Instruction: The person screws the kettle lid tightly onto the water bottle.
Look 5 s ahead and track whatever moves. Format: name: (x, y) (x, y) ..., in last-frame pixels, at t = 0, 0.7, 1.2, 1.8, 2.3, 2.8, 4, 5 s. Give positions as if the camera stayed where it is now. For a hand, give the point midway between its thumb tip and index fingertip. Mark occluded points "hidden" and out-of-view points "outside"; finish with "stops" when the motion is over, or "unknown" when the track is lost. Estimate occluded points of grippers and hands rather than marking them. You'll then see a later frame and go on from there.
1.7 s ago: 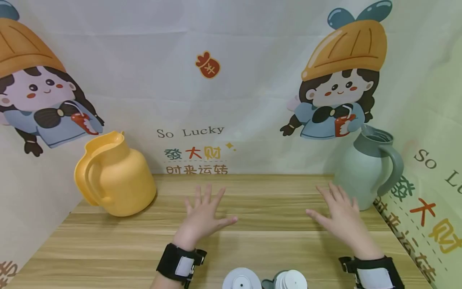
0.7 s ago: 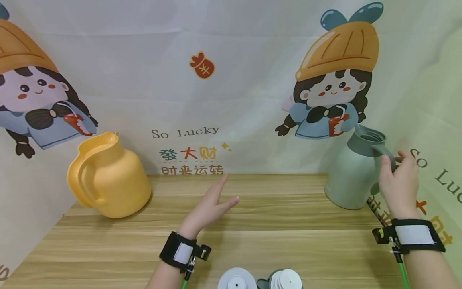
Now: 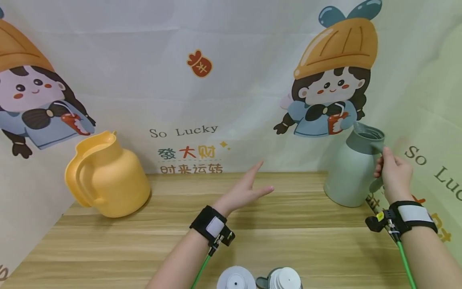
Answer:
green thermos jug: (354, 167) (348, 165) (330, 166) (303, 172) (285, 175) (273, 189) (266, 201) (266, 201)
left hand: (260, 170) (267, 164) (278, 159) (280, 160) (268, 161) (259, 173) (250, 185) (241, 177)
right hand: (365, 154) (362, 157) (349, 154) (323, 160) (300, 166) (282, 179) (265, 198) (276, 206)

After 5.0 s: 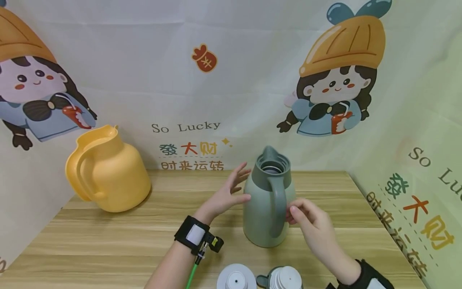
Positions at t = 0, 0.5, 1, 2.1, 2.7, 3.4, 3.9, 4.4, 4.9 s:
gray-green lid with white stopper: (284, 279) (284, 279) (284, 279) (287, 277) (293, 270) (319, 219) (322, 181) (319, 160) (301, 144)
left hand: (244, 175) (251, 187) (277, 202) (275, 207) (273, 208) (269, 208) stops
right hand: (280, 204) (279, 240) (271, 268) (273, 269) (278, 261) (304, 213) (307, 179) (305, 161) (293, 146)

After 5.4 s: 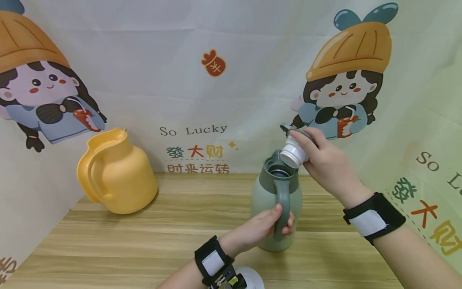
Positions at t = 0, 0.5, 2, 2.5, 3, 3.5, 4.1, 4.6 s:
gray-green lid with white stopper: (297, 147) (288, 150) (280, 157) (278, 160) stops
right hand: (288, 146) (278, 147) (271, 169) (269, 170) (271, 169) (275, 161) (260, 157) (257, 160)

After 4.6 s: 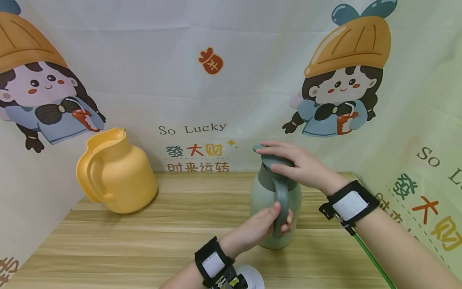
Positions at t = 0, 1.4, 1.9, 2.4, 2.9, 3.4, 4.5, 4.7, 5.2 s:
right hand: (256, 158) (256, 147) (258, 146) (257, 154) (259, 151) (261, 149) (253, 160) (254, 159) (255, 155)

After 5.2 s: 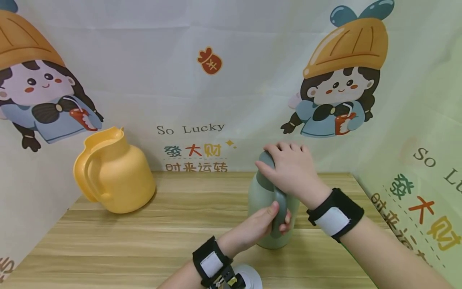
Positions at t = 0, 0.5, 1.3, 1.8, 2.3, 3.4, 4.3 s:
right hand: (254, 155) (255, 153) (258, 157) (260, 162) (258, 160) (257, 155) (262, 145)

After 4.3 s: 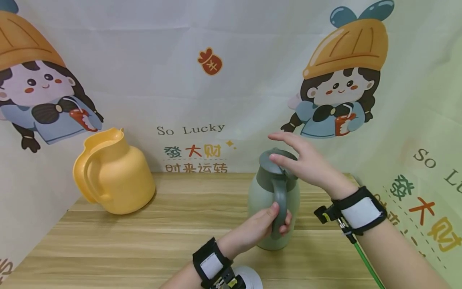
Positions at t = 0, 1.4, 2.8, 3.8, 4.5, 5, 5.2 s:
green thermos jug: (274, 200) (274, 201) (274, 201) (275, 200) (275, 200) (274, 193) (276, 184)
gray-green lid with white stopper: (277, 161) (277, 162) (277, 162) (278, 161) (278, 161) (280, 154) (281, 146)
left hand: (274, 208) (274, 209) (274, 209) (275, 209) (276, 208) (275, 200) (276, 191)
right hand: (262, 146) (262, 156) (262, 154) (281, 200) (281, 198) (280, 191) (282, 182)

